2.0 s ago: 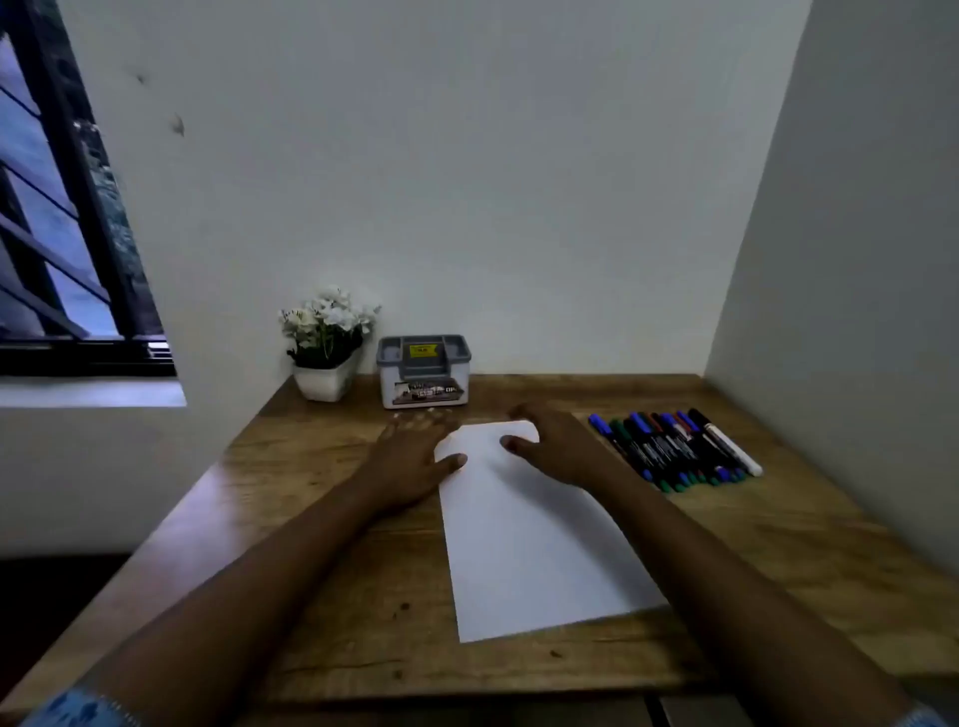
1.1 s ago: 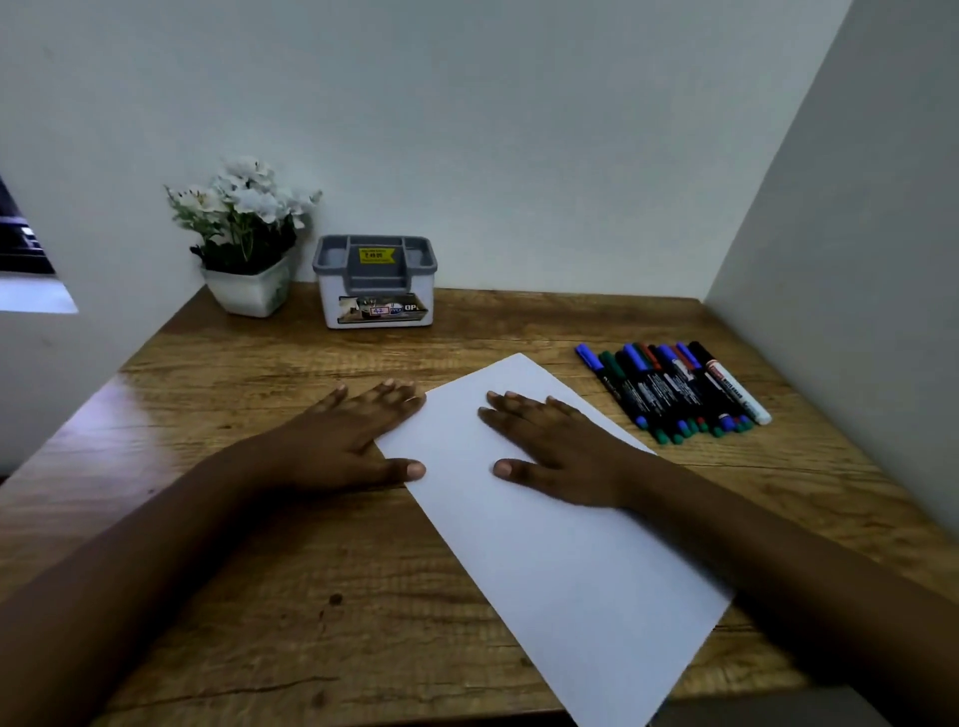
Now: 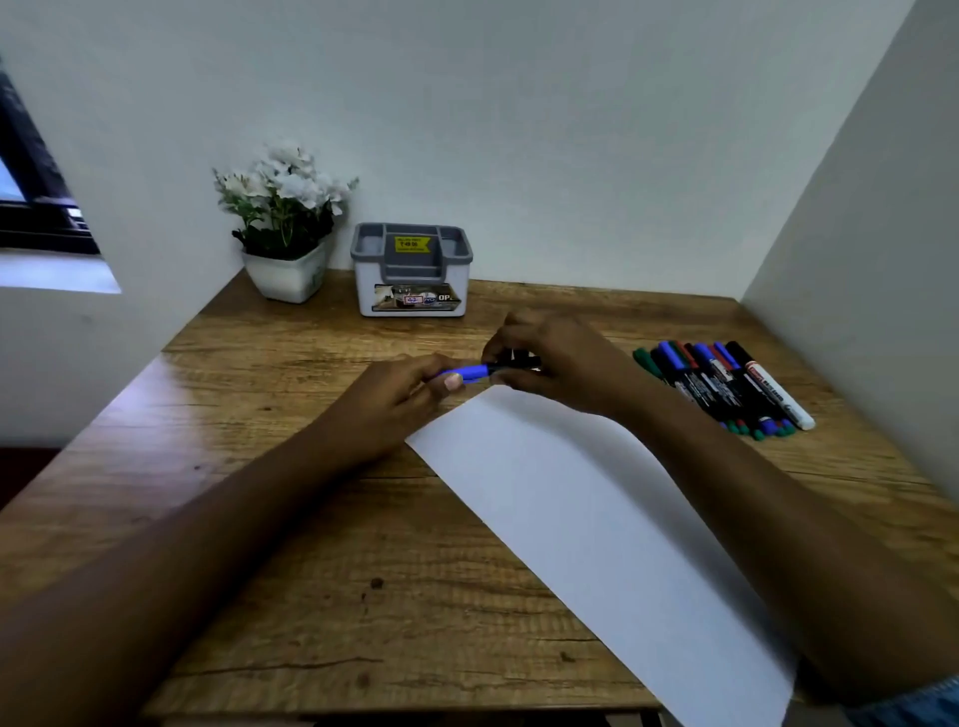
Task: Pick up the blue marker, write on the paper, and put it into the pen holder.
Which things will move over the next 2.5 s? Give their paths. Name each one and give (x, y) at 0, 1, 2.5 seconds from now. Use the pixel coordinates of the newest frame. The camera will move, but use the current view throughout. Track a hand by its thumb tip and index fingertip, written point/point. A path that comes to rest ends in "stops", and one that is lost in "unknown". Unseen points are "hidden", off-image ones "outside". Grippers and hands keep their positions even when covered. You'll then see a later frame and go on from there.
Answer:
blue marker: (512, 364) (535, 322) (485, 394)
blue marker cap: (466, 373) (418, 353) (396, 472)
left hand: (460, 373)/(473, 369) (420, 358)/(431, 348) (376, 472)/(395, 460)
right hand: (498, 373)/(490, 362) (527, 305)/(497, 291) (426, 426)/(431, 427)

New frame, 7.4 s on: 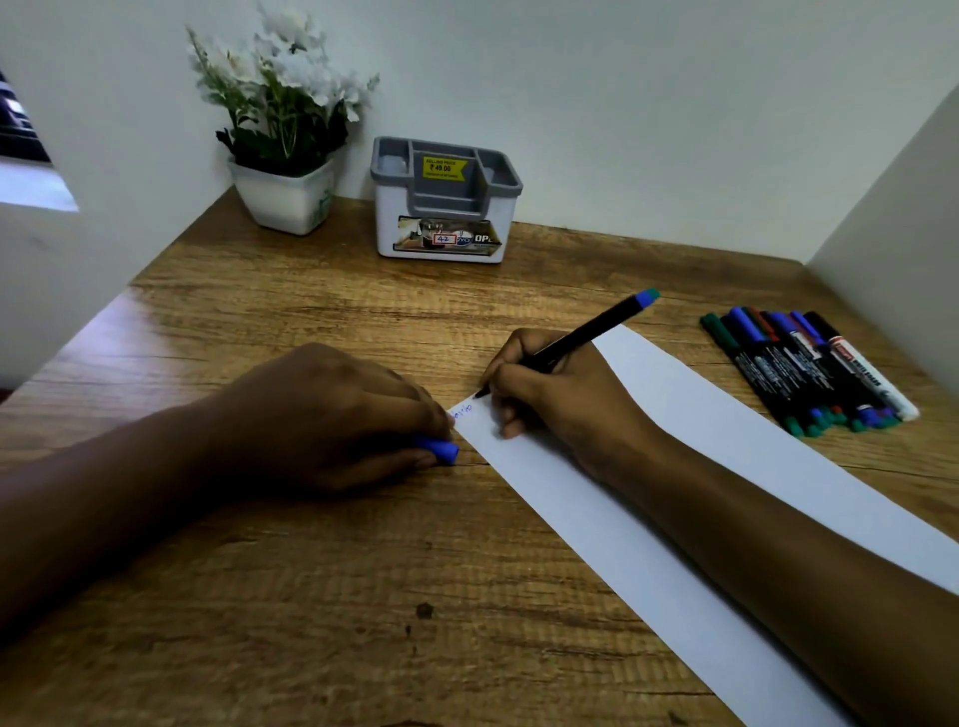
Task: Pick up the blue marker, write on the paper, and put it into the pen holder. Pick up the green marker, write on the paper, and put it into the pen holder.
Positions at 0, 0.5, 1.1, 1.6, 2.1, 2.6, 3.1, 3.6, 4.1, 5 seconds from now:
blue marker: (569, 342) (590, 327) (568, 315) (529, 326) (559, 174) (509, 85) (458, 131) (464, 140) stops
blue marker cap: hidden (420, 376) (435, 350) (448, 351) (527, 102) (500, 107) (482, 110) (470, 112) stops
green marker: (749, 372) (749, 372) (749, 372) (749, 372) (749, 372) (749, 372) (749, 372) (749, 372) (749, 372) (558, 305)
green marker cap: (719, 333) (719, 333) (719, 333) (719, 333) (719, 333) (719, 333) (719, 333) (719, 333) (719, 333) (491, 313)
gray and white pen holder: (445, 201) (445, 201) (445, 201) (445, 201) (445, 201) (488, 191) (501, 195) stops
right hand: (491, 377)/(488, 387) (498, 341)/(516, 330) (518, 310)/(518, 320) (472, 333)/(481, 345) (559, 173)/(539, 211) (536, 65)/(519, 68) (466, 125)/(451, 133) (537, 92)/(513, 83) (759, 326)/(754, 321) (535, 312)/(534, 292)

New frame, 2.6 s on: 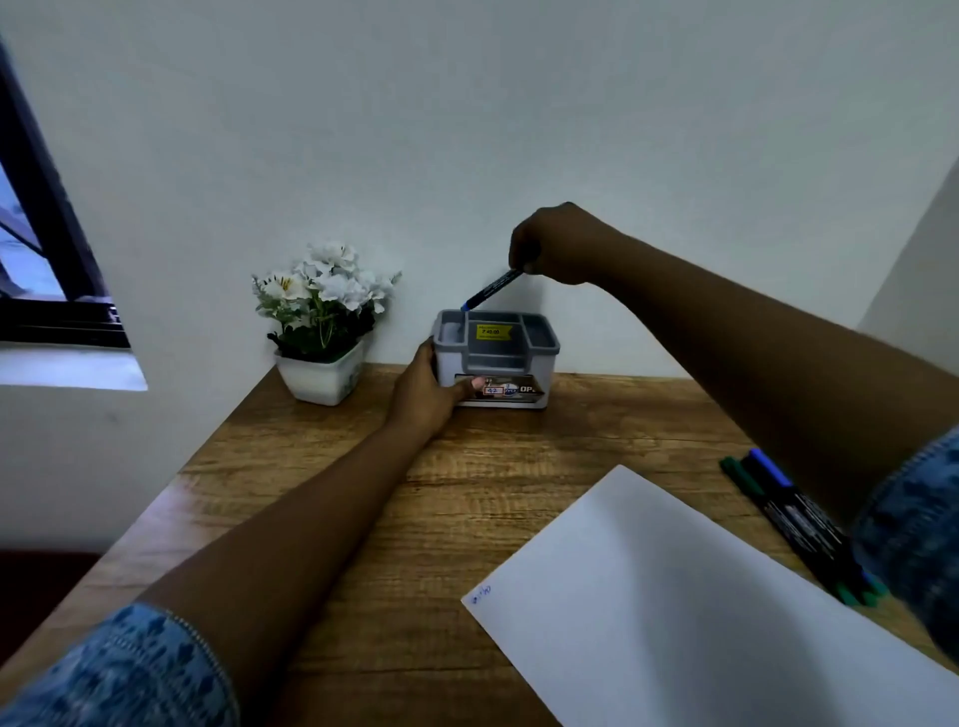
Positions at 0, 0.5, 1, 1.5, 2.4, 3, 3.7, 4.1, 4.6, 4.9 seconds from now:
blue marker: (506, 279) (467, 309) (474, 315) stops
blue marker cap: (498, 307) (486, 300) (477, 295) stops
green marker: (784, 528) (784, 528) (784, 528) (784, 528) (566, 476) (588, 426) (620, 477) (585, 506) (575, 507) (574, 505)
green marker cap: (740, 478) (740, 478) (740, 478) (740, 478) (504, 479) (427, 441) (458, 595) (468, 626) stops
left hand: (484, 379)/(448, 341) (492, 378)/(460, 339) (486, 392)/(430, 349) (530, 627)/(560, 536) (502, 505)/(508, 498) (416, 451)/(431, 439) (446, 625)/(474, 563) (437, 637)/(446, 603) unknown
right hand: (528, 262)/(514, 264) (474, 304)/(462, 309) (529, 284)/(509, 279) (778, 474)/(772, 469) (543, 491)/(540, 470) (572, 446)/(574, 435) (537, 479)/(555, 493) (509, 559)/(505, 557) (505, 569)/(499, 569) (505, 571)/(502, 569)

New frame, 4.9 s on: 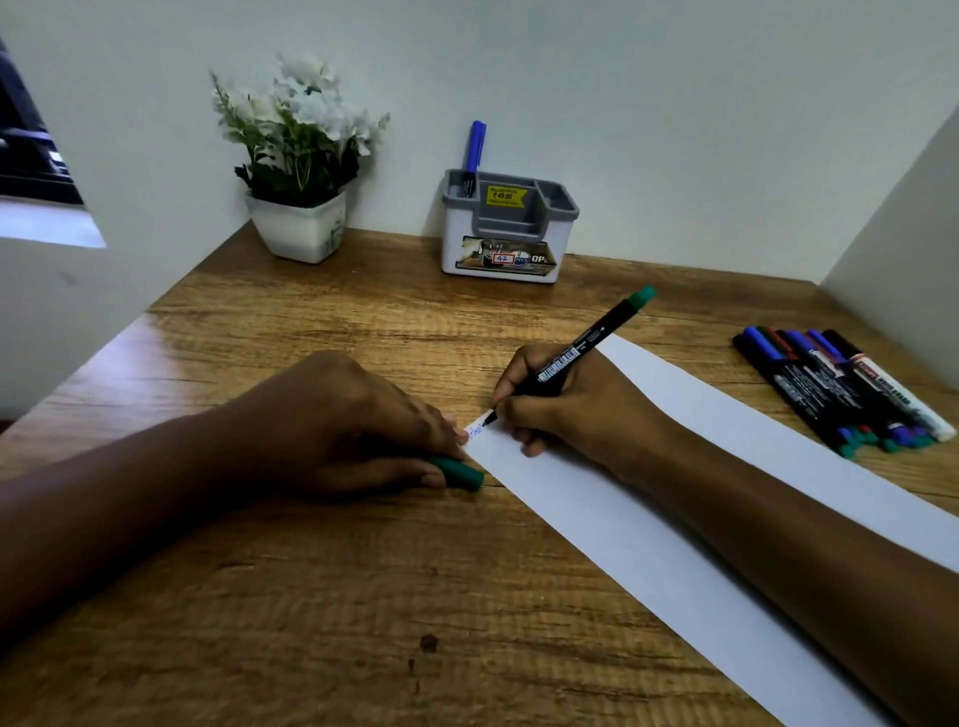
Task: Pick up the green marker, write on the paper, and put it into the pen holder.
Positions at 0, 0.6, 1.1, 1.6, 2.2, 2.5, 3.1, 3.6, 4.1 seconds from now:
green marker: (571, 357) (573, 355) (575, 353) (578, 348) (609, 330) (631, 307) (681, 274) (681, 266) (675, 239)
green marker cap: (458, 474) (457, 472) (457, 469) (458, 471) (459, 461) (485, 360) (546, 282) (545, 277) (540, 269)
left hand: (426, 466)/(433, 446) (429, 463)/(436, 444) (424, 459)/(422, 444) (433, 460)/(431, 441) (443, 454)/(448, 438) (476, 371)/(489, 353) (538, 295)/(544, 280) (534, 291)/(545, 280) (520, 277)/(534, 279)
right hand: (497, 412)/(495, 407) (500, 406)/(498, 404) (500, 403)/(500, 403) (504, 399)/(507, 404) (522, 360)/(531, 361) (544, 326)/(553, 312) (638, 259)/(629, 269) (635, 251)/(624, 264) (639, 226)/(635, 248)

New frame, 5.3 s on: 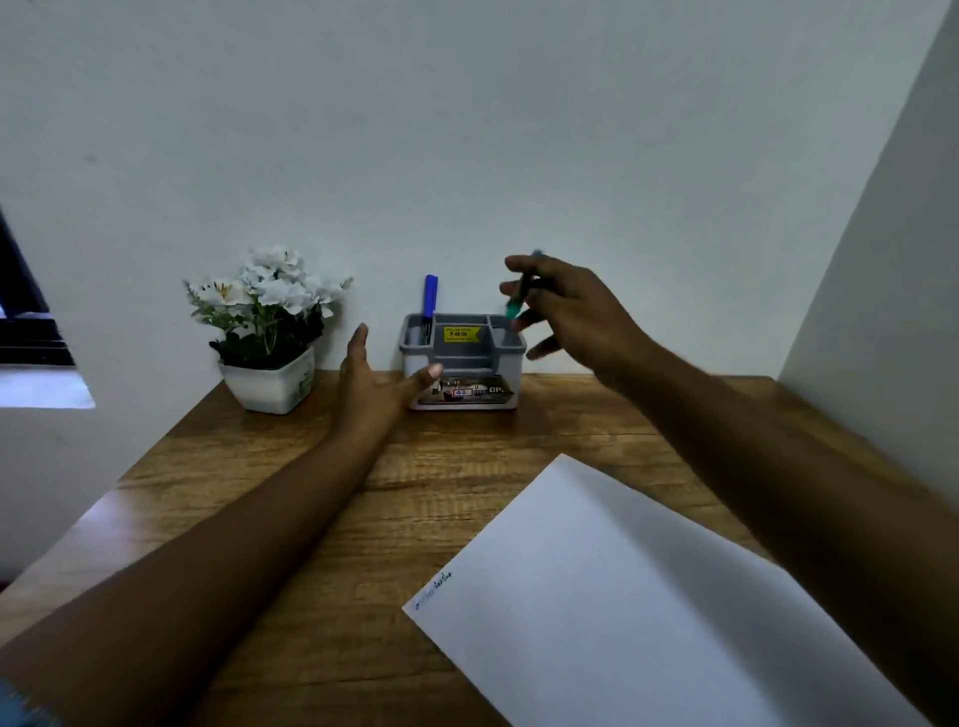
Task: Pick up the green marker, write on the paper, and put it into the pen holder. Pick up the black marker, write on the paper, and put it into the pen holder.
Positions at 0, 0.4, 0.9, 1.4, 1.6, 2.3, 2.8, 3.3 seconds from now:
green marker: (526, 285) (443, 267) (417, 327) stops
green marker cap: (536, 259) (455, 228) (416, 307) stops
black marker: (750, 512) (750, 512) (750, 512) (750, 512) (750, 508) (590, 474) (556, 485) (665, 416)
black marker cap: (707, 466) (707, 466) (707, 466) (707, 466) (705, 463) (530, 472) (496, 483) (403, 403)
left hand: (443, 365)/(369, 322) (468, 366)/(419, 329) (467, 384)/(417, 337) (476, 480)/(461, 414) (505, 579)/(529, 488) (500, 488)/(519, 434) (503, 494)/(515, 485) (392, 420)/(408, 406)
right hand: (527, 284)/(505, 261) (433, 278)/(428, 276) (459, 316)/(444, 311) (711, 443)/(704, 440) (708, 469)/(719, 458) (569, 474)/(552, 464) (538, 491)/(547, 477) (621, 423)/(629, 408)

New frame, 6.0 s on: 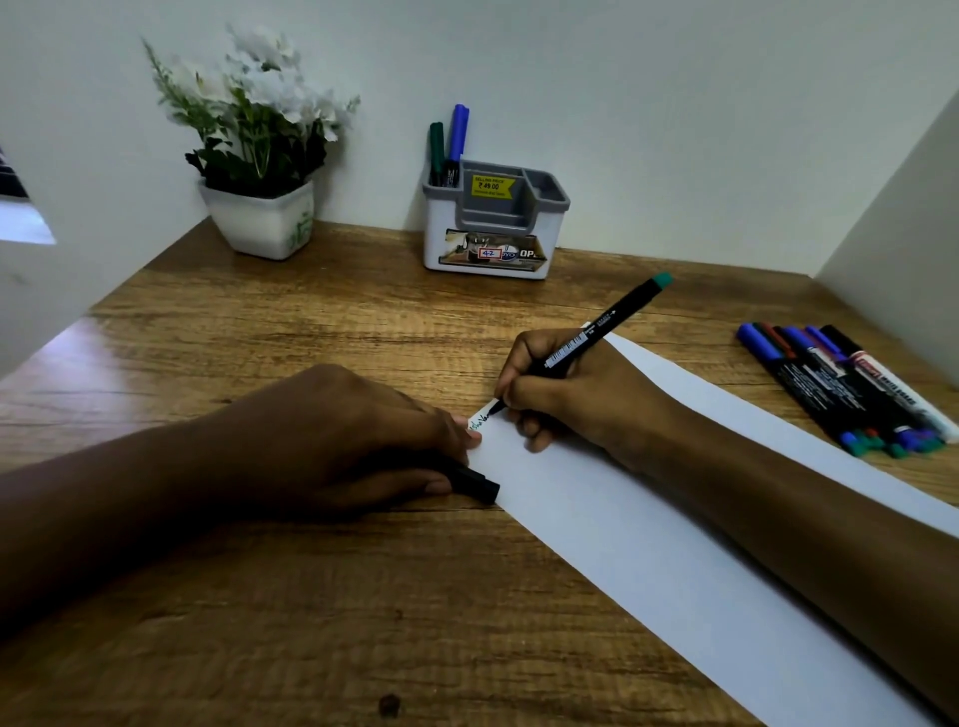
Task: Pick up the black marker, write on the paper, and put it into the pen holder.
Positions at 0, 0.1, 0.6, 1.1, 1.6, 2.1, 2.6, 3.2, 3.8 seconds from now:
black marker: (580, 343) (579, 344) (583, 343) (587, 340) (604, 328) (694, 211) (717, 77) (631, 127) (623, 107)
black marker cap: (474, 484) (473, 484) (474, 483) (473, 482) (472, 483) (475, 284) (513, 144) (533, 153) (592, 30)
left hand: (433, 471)/(468, 442) (435, 468)/(469, 439) (428, 471)/(456, 436) (437, 464)/(469, 432) (439, 456)/(463, 433) (455, 306)/(469, 285) (490, 144)/(503, 147) (505, 155)/(523, 161) (446, 226)/(416, 183)
right hand: (497, 392)/(497, 396) (496, 392)/(495, 396) (500, 388)/(501, 394) (500, 383)/(505, 391) (516, 363)/(527, 368) (578, 230)/(599, 216) (664, 70)/(662, 81) (579, 116)/(594, 147) (644, 92)/(598, 44)

